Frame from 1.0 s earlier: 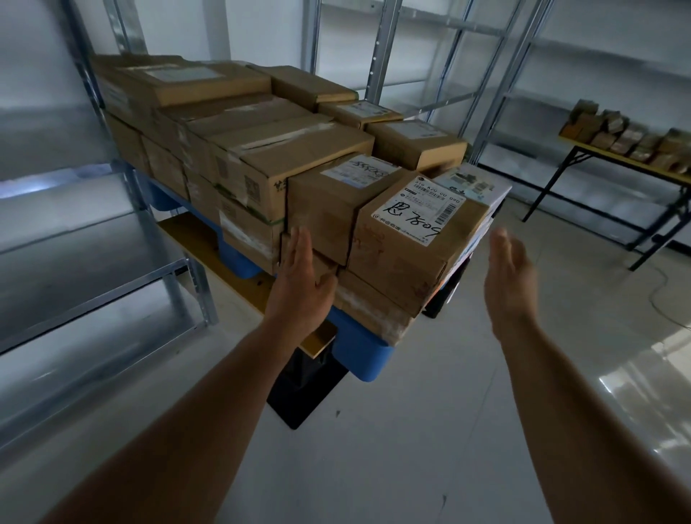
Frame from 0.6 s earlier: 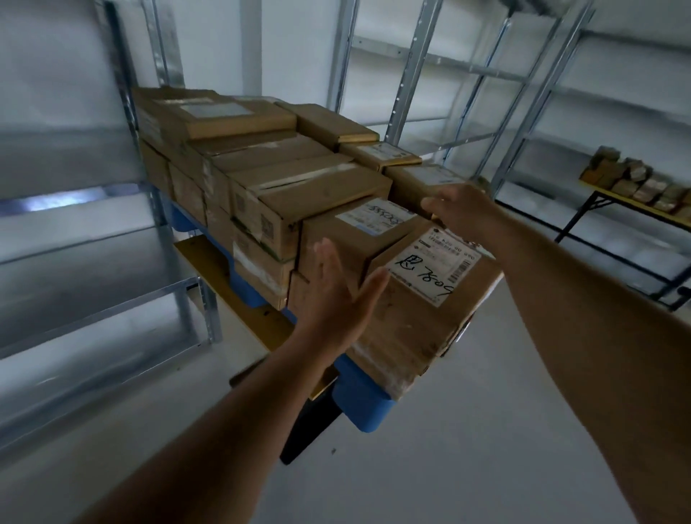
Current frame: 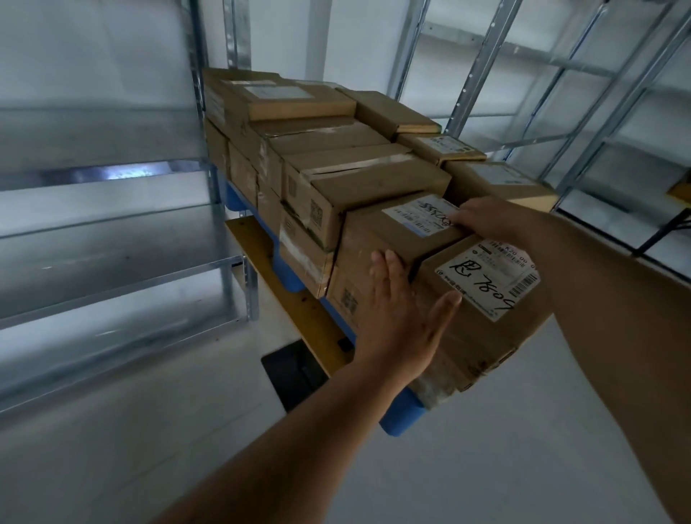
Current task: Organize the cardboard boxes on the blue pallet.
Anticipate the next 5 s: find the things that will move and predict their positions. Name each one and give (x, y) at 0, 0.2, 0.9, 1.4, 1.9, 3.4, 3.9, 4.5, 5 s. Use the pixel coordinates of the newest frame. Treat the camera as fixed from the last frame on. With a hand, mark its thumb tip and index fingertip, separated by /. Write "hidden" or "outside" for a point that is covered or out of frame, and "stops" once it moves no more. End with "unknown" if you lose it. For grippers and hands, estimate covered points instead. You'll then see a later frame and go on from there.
left hand: (456, 292)/(388, 246) (450, 293)/(384, 244) (312, 334)/(302, 285) (284, 304)/(280, 253) (260, 280)/(281, 235) (286, 316)/(318, 282) (285, 321)/(315, 282) (270, 281)/(290, 243) (228, 246)/(250, 211)
right hand: (451, 207)/(453, 222) (461, 193)/(471, 200) (468, 410)/(490, 401) (299, 337)/(319, 318) (296, 281)/(314, 269) (310, 332)/(348, 309) (302, 332)/(339, 305) (285, 301)/(316, 271) (249, 259)/(273, 238)

